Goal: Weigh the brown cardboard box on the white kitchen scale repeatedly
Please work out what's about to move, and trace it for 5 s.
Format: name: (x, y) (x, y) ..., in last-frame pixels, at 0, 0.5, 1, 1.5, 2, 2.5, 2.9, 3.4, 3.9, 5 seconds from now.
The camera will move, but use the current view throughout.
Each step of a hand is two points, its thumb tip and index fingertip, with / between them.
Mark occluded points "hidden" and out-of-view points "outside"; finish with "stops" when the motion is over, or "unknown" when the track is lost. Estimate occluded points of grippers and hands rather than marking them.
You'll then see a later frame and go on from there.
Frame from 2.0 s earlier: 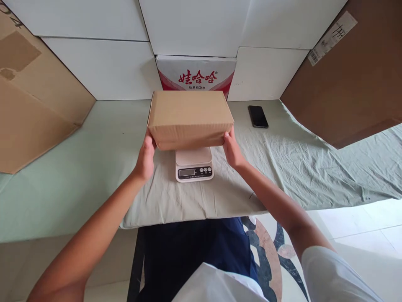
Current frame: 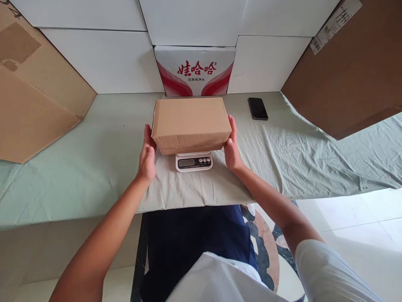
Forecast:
left hand: (150, 147)/(152, 129) (127, 138)/(130, 122) (126, 138)/(133, 122) (129, 136)/(136, 123) (129, 136)/(138, 123) (130, 136)/(139, 123) (135, 136)/(142, 124) (135, 136)/(142, 125) (134, 136)/(141, 126) (150, 148)/(159, 132)
right hand: (231, 139)/(231, 116) (243, 125)/(248, 111) (241, 124)/(243, 112) (239, 123)/(239, 114) (237, 123)/(237, 114) (236, 123)/(236, 114) (236, 121)/(236, 116) (234, 122)/(236, 117) (233, 122)/(235, 118) (231, 133)/(223, 121)

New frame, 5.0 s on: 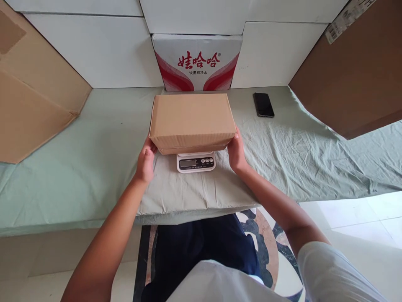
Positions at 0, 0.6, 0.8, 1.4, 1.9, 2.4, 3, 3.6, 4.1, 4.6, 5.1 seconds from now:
small brown cardboard box: (192, 123) (195, 107) (192, 88) (190, 98) (191, 98) (192, 99) (191, 99) (190, 91) (195, 118) (195, 122) (194, 122)
left hand: (148, 150)/(158, 131) (144, 131)/(159, 109) (142, 103)/(156, 89) (157, 103)/(161, 99) (125, 103)/(137, 92) (156, 103)/(167, 100) (159, 105)/(168, 101) (151, 107)/(163, 97) (151, 150)/(165, 131) (153, 153)/(162, 134) (153, 154)/(162, 134)
right hand: (236, 133)/(227, 119) (234, 121)/(228, 105) (232, 103)/(227, 86) (219, 98)/(215, 91) (245, 92)/(234, 90) unknown

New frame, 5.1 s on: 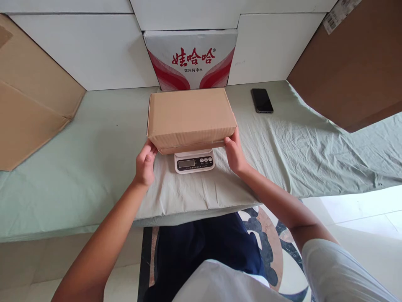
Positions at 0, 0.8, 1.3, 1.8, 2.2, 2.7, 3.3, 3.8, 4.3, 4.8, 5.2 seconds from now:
small brown cardboard box: (191, 121) (191, 121) (191, 121) (191, 121) (191, 121) (191, 122) (194, 120) (182, 74) (187, 97) stops
left hand: (149, 155)/(159, 134) (124, 142)/(137, 124) (128, 140)/(141, 124) (130, 140)/(144, 124) (133, 141)/(146, 123) (145, 154)/(148, 126) (154, 153)/(164, 131) (125, 93)/(154, 82) (142, 102)/(164, 97) (142, 102)/(158, 95) (117, 106)/(131, 92)
right hand: (225, 137)/(230, 112) (244, 123)/(245, 106) (239, 124)/(236, 111) (238, 124)/(232, 112) (238, 123)/(231, 111) (238, 124)/(230, 112) (233, 131)/(224, 116) (230, 84)/(219, 69) (221, 96)/(209, 89) (221, 100)/(217, 90) (248, 98)/(246, 87)

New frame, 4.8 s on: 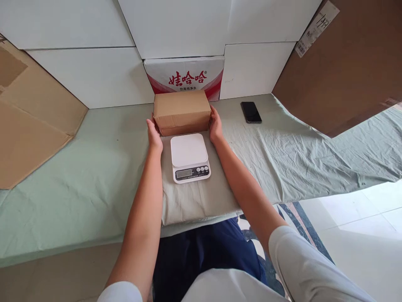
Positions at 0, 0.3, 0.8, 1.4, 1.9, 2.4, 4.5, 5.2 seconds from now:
small brown cardboard box: (182, 113) (182, 113) (182, 113) (182, 113) (182, 112) (182, 113) (186, 134) (186, 134)
left hand: (142, 119)/(156, 111) (118, 123)/(131, 110) (128, 120)/(142, 111) (156, 120)/(159, 113) (173, 126)/(163, 118) (168, 121)/(164, 118) unknown
right hand: (213, 113)/(210, 104) (238, 111)/(235, 101) (220, 110)/(217, 105) (207, 115)/(203, 107) (204, 115)/(202, 107) (201, 115)/(201, 108) (214, 154)/(214, 130) (244, 137)/(242, 122)

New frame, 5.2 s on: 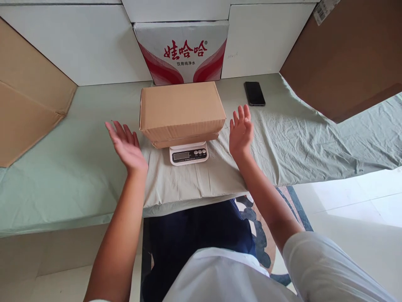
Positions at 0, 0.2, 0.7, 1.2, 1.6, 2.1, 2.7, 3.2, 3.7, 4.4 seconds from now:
left hand: (114, 138)/(105, 124) (117, 137)/(111, 121) (116, 135)/(116, 120) (117, 134)/(119, 120) (117, 134)/(120, 119) (121, 134)/(124, 119) (128, 136)/(129, 118) (138, 137)/(137, 118) (141, 136)/(141, 118) (139, 135)/(143, 118)
right hand: (245, 118)/(244, 103) (240, 119)/(237, 105) (236, 118)/(231, 107) (235, 118)/(229, 108) (235, 118)/(229, 108) (235, 117)/(229, 107) (232, 118)/(228, 107) (231, 118)/(226, 108) (229, 118)/(225, 108) (229, 118)/(223, 110)

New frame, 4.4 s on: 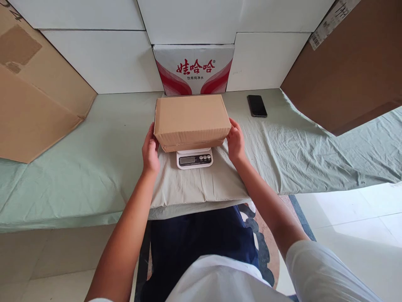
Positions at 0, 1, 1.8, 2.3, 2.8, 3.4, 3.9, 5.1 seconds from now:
small brown cardboard box: (192, 122) (189, 99) (190, 102) (190, 102) (191, 101) (191, 101) (191, 101) (188, 94)
left hand: (152, 139)/(155, 124) (156, 105)/(169, 100) (147, 110)/(154, 105) (142, 109)/(152, 106) (159, 105)/(169, 104) (161, 106)/(170, 104) (161, 106)/(170, 104) (158, 114)/(164, 105)
right hand: (233, 127)/(228, 120) (213, 100)/(210, 93) (226, 102)/(228, 97) (228, 104)/(226, 100) (218, 103)/(212, 99) (213, 102)/(210, 99) (212, 103)/(211, 99) (217, 100)/(214, 89)

